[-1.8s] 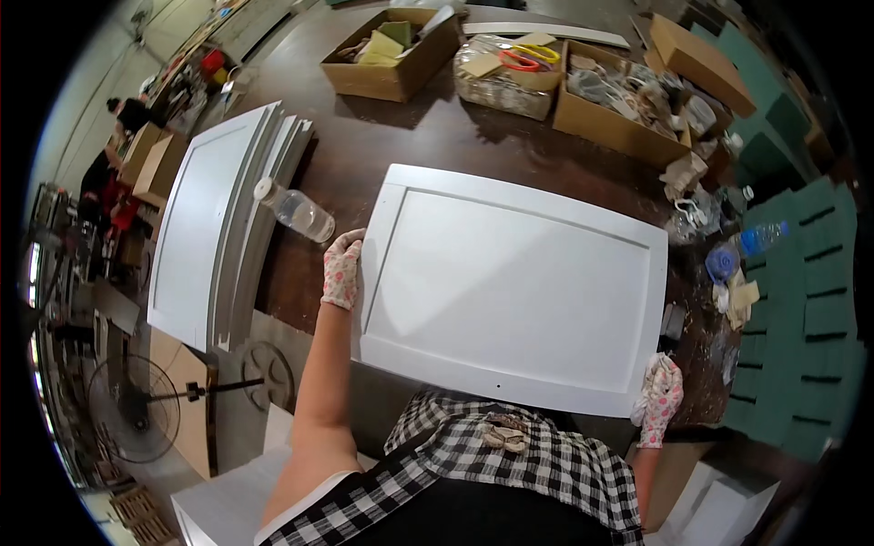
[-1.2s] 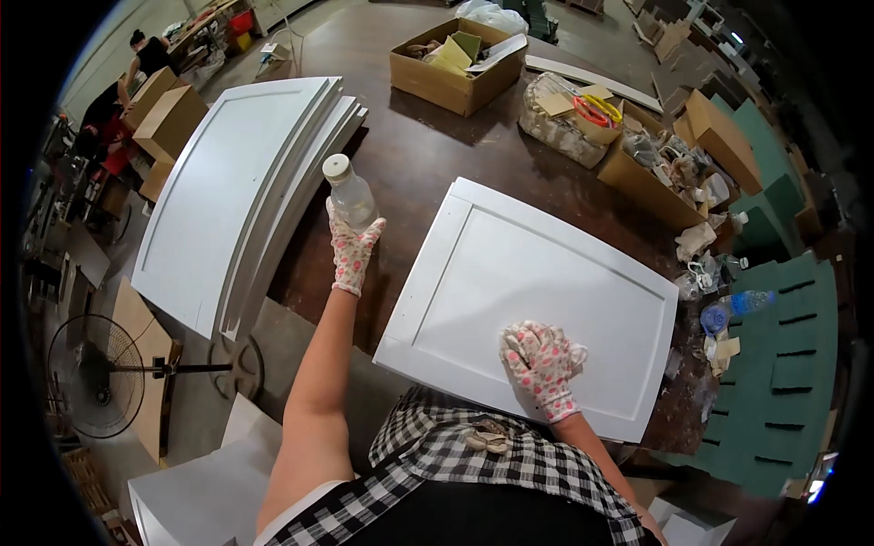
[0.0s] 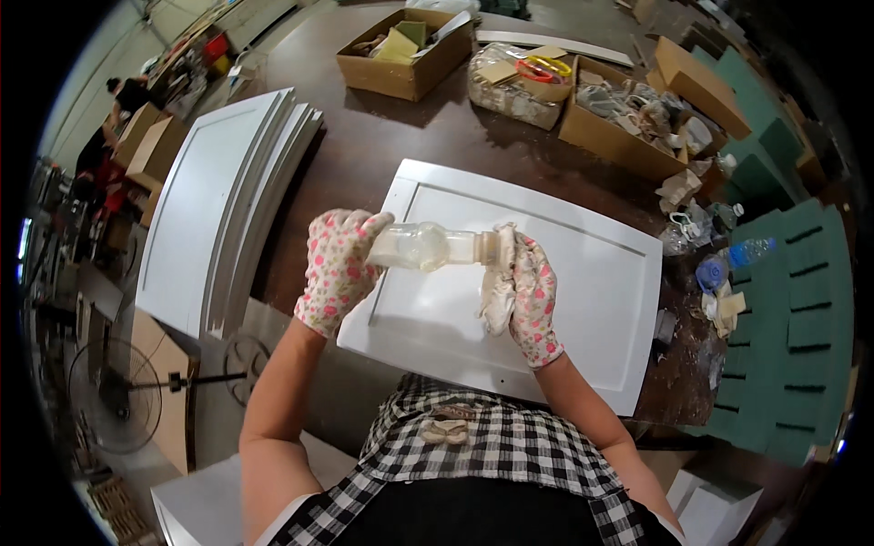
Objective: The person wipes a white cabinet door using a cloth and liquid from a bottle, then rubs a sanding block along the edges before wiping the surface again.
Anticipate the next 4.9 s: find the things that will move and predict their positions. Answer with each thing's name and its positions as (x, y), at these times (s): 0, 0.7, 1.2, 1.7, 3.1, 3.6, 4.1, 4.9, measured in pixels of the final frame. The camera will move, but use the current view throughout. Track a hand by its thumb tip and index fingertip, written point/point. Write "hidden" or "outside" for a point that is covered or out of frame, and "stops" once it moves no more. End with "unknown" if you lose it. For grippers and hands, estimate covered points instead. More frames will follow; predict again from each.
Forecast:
clear bottle with white cap: (423, 247) (366, 223) (309, 226) stops
off-white cloth: (498, 284) (438, 240) (478, 252) (452, 202) (420, 247) (388, 266) (383, 241) (400, 267)
left hand: (381, 257)/(387, 217) (371, 246)/(348, 220) (333, 266)/(309, 255) (474, 384)/(473, 361) (481, 387)/(481, 375) (493, 371)/(493, 362) (496, 361)/(493, 361) (484, 351)/(483, 348)
right hand: (518, 249)/(509, 231) (446, 203)/(437, 191) (468, 225)/(462, 215) (402, 241)/(402, 219) (373, 288)/(376, 278) (373, 335)/(363, 332) (376, 283)/(370, 292) (392, 329)/(377, 322)

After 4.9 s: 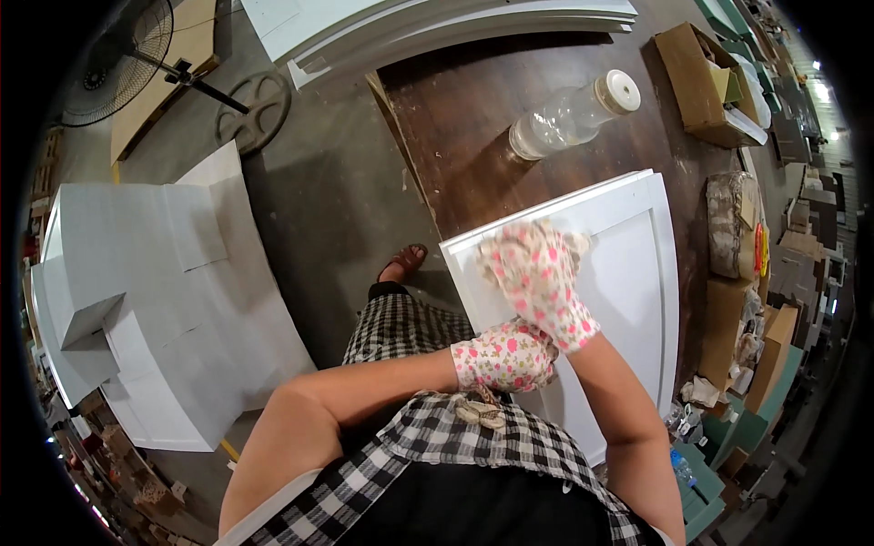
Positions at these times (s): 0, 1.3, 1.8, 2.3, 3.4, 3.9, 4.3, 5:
clear bottle with white cap: (571, 119) (571, 119) (571, 119) (571, 119) (571, 119) (628, 221) (673, 255) (551, 114)
off-white cloth: (571, 243) (626, 215) (650, 254) (643, 263) (598, 338) (668, 336) (612, 301) (620, 278)
left hand: (540, 372)/(540, 366) (545, 378)/(529, 370) (516, 347)/(522, 340) (524, 244)/(551, 213) (521, 151)/(499, 81) (581, 212)/(622, 175) (628, 193)/(682, 206) (550, 156)/(541, 95)
right hand: (495, 275)/(490, 254) (628, 222)/(636, 209) (637, 207)/(641, 200) (625, 212)/(632, 201) (622, 317)/(619, 309) (697, 329)/(703, 310) (657, 292)/(655, 269) (661, 265)/(654, 247)

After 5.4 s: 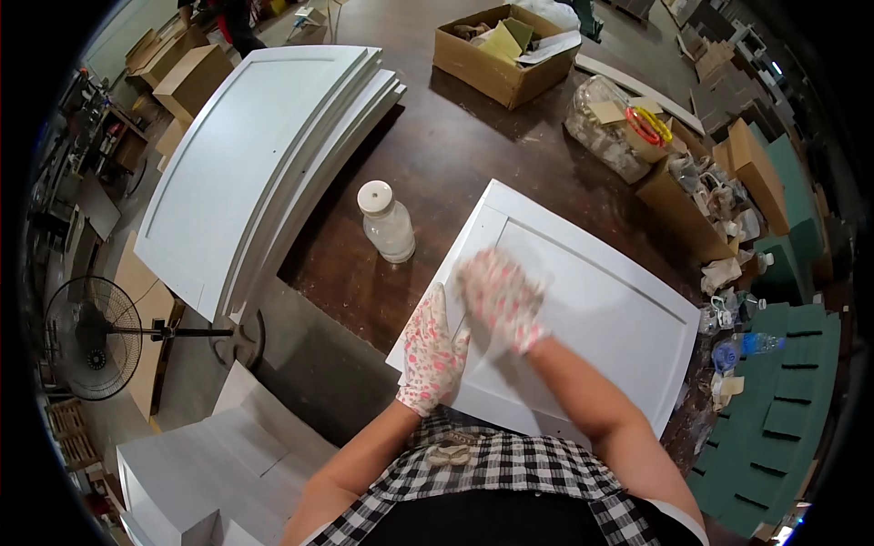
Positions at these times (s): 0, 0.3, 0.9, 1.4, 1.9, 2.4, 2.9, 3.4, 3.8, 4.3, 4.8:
white cabinet door: (557, 314) (557, 314) (564, 325) (545, 335) (545, 342) (526, 337) (515, 327) (522, 321) (526, 332) stops
off-white cloth: (526, 289) (515, 302) (527, 321) (658, 295) (582, 240) (676, 289) (650, 442) (634, 461) (684, 379) (694, 359) (640, 428)
left hand: (462, 333)/(437, 290) (445, 330)/(416, 285) (420, 322)/(398, 286) (486, 261)/(466, 220) (474, 256)/(461, 220) (449, 241)/(442, 208) (434, 228)/(432, 196) (623, 293)/(634, 268) (630, 302)/(637, 275) stops
right hand: (475, 286)/(474, 260) (466, 304)/(468, 291) (476, 335)/(474, 322) (639, 269)/(638, 275) (539, 216)/(539, 212) (676, 289)/(673, 290) (619, 427)/(624, 419) (606, 444)/(613, 432) (661, 359)/(663, 352) (682, 328)/(682, 327) (637, 422)/(650, 416)

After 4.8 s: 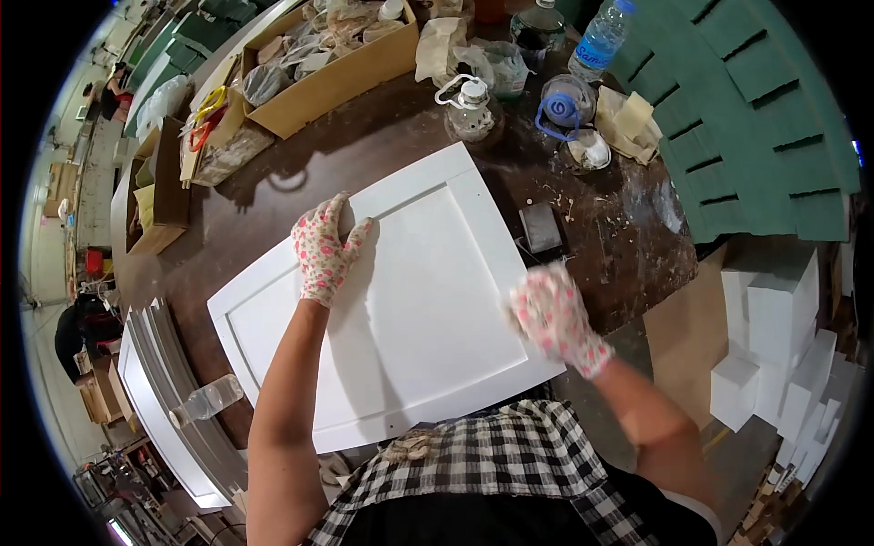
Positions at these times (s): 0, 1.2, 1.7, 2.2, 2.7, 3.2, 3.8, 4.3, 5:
white cabinet door: (382, 303) (394, 302) (391, 304) (385, 305) (382, 308) (384, 307) (384, 300) (355, 326) (345, 323)
off-white cloth: (522, 314) (545, 346) (525, 392) (548, 360) (580, 314) (514, 199) (495, 385) (539, 376) (366, 411)
left hand: (364, 224)/(344, 196) (369, 205)/(344, 181) (377, 203)/(351, 177) (372, 205)/(348, 183) (373, 210)/(348, 186) (379, 208)/(357, 184) (386, 198)/(358, 179) (295, 308)/(283, 286) (277, 342)/(263, 321)
right hand: (514, 309)/(518, 292) (538, 347)/(543, 343) (481, 378)/(496, 372) (538, 358)/(545, 352) (527, 332)/(528, 324) (465, 181)/(462, 171) (428, 385)/(427, 371) (545, 341)/(547, 334) (326, 427)/(315, 418)

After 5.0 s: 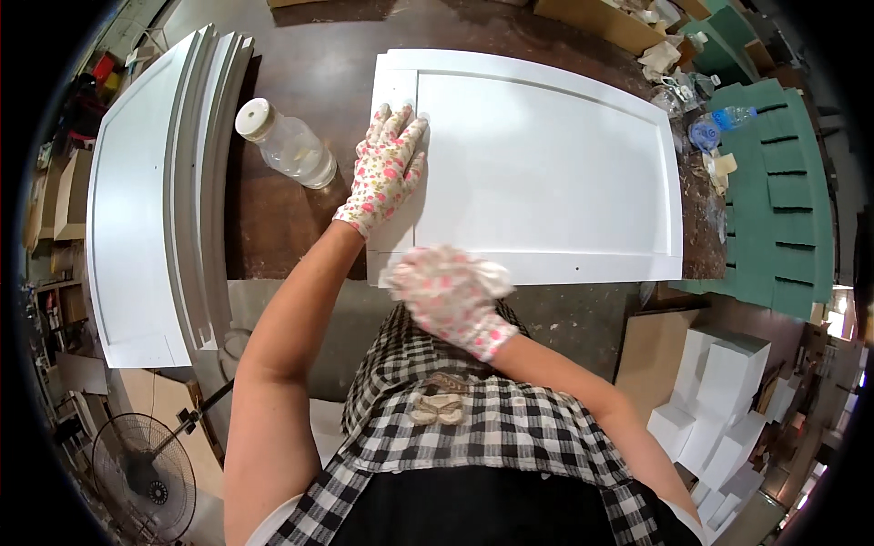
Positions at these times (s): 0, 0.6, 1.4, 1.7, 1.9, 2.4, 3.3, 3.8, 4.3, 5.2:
white cabinet door: (539, 167) (528, 170) (537, 173) (495, 178) (472, 178) (459, 190) (465, 202) stops
off-white cloth: (489, 280) (447, 280) (673, 286) (661, 285) (692, 264) (691, 244) stops
pale yellow sanding block: (724, 165) (724, 165) (724, 165) (724, 165) (724, 165) (724, 165) (646, 106) (644, 101) (642, 109) (662, 162)
left hand: (414, 155)/(419, 121) (412, 148)/(422, 123) (374, 159)/(361, 116) (322, 164)/(305, 132) (301, 167)/(282, 142) (290, 177)/(267, 159) (309, 170)/(279, 161) stops
right hand: (413, 291)/(404, 272) (375, 306)/(359, 291) (689, 260)/(687, 257) (660, 256)/(660, 248) (688, 242)/(689, 231) (714, 198)/(718, 193) (652, 111)/(659, 96) (649, 102)/(656, 90) (647, 106)/(652, 93) (671, 164)/(664, 140)

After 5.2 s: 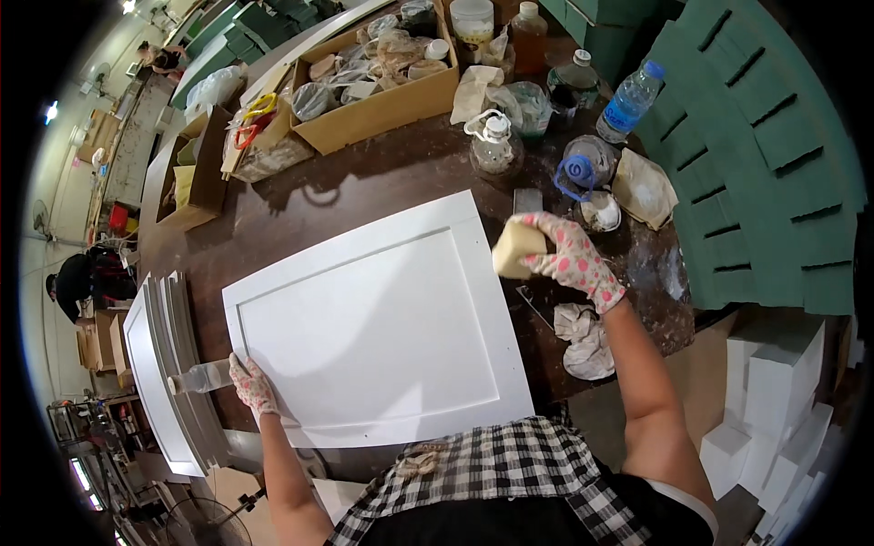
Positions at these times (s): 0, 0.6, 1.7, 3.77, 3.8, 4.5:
white cabinet door: (371, 329) (369, 317) (387, 301) (370, 318) stops
pale yellow sanding block: (518, 248) (533, 293) (564, 403) (290, 401) (285, 403) (489, 373)
left hand: (247, 360)/(231, 354) (245, 353)/(229, 349) (254, 345)/(236, 336) (263, 341)/(253, 325) (263, 341)/(253, 325) (273, 346)/(256, 330)
right hand: (521, 255)/(515, 215) (540, 308)/(538, 268) (562, 420)/(566, 391) (296, 419)/(293, 390) (288, 419)/(285, 391) (470, 393)/(484, 363)

